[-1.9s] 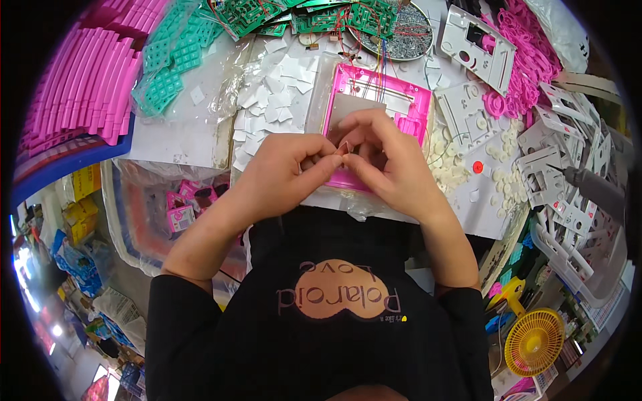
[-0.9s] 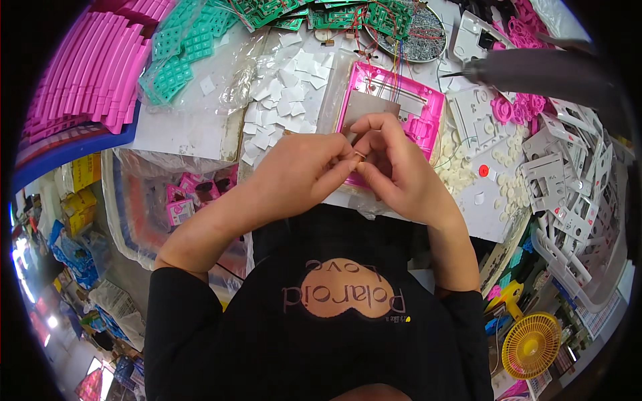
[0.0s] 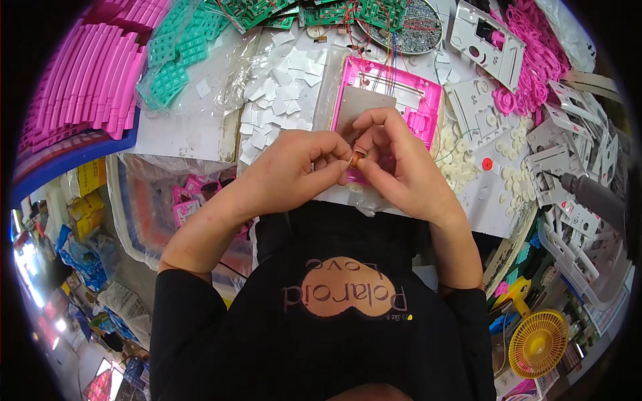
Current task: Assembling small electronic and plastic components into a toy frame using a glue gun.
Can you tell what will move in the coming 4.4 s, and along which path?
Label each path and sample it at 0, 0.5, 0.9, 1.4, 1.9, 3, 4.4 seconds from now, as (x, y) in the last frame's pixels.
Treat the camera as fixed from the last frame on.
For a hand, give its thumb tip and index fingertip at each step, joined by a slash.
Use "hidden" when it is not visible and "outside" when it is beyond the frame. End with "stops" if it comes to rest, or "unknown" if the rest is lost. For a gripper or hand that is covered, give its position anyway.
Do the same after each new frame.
small dark component on thin wires: hidden hidden hidden hidden hidden (359, 127) (409, 177)
left hand: (344, 170)/(343, 168) (351, 161)/(351, 160) (343, 139)/(343, 135) (346, 143)/(355, 138) (343, 135)/(357, 128) (347, 130)/(359, 123) (371, 179)/(386, 169)
right hand: (363, 162)/(358, 127) (362, 166)/(368, 155) (359, 167)/(355, 158) (363, 171)/(355, 159) (368, 181)/(351, 160) (367, 191)/(348, 156) (409, 186)/(409, 172)

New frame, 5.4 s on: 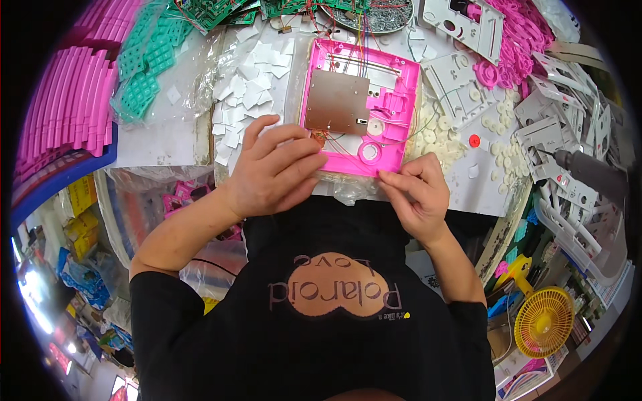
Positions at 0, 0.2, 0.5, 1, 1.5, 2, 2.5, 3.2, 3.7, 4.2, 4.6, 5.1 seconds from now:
small black switch with wires: hidden hidden hidden hidden hidden (320, 33) (325, 41) (332, 52) (332, 41) hidden hidden hidden
left hand: (308, 174)/(321, 156) (301, 173)/(321, 150) (300, 171)/(323, 150) (352, 203)/(380, 177) (356, 185)/(376, 163) (342, 103)/(348, 86) (344, 44)/(341, 26) (339, 61)/(343, 51) (330, 45)/(334, 38) (335, 72)/(333, 65) (366, 72)/(362, 69) (358, 90)/(360, 84)
right hand: (383, 184)/(384, 173) (382, 183)/(384, 172) (385, 182)/(384, 171) (392, 182)/(387, 169) (395, 135)/(389, 129) (361, 89)/(370, 89) (375, 117)/(362, 95) (432, 131)/(436, 119) (383, 46)/(380, 14) (384, 68)/(383, 62) (383, 107)/(380, 102) (381, 122)/(384, 110)

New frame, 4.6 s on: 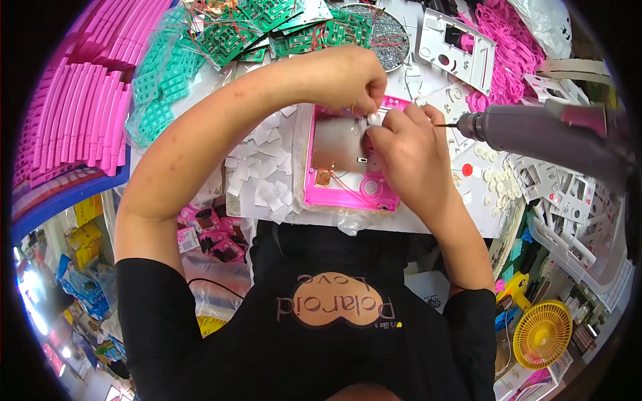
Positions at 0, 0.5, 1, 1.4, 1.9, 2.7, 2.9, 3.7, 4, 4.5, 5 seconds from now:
left hand: (366, 111)/(361, 108) (358, 128)/(360, 121) (362, 127)/(361, 122) (370, 136)/(367, 130) (370, 122)/(360, 116) (363, 111)/(363, 105) (359, 110)/(356, 104) (228, 62)/(220, 45) (226, 63)/(220, 48) (287, 3)/outside (352, 101)/(351, 94)
right hand: (381, 145)/(378, 139) (379, 158)/(382, 148) (389, 152)/(396, 149) (390, 151)/(394, 148) (379, 135)/(385, 128) (388, 152)/(380, 135) (381, 150)/(377, 132) (379, 166)/(378, 130) (378, 170)/(378, 137) (447, 158)/(459, 121) (374, 119)/(379, 113)

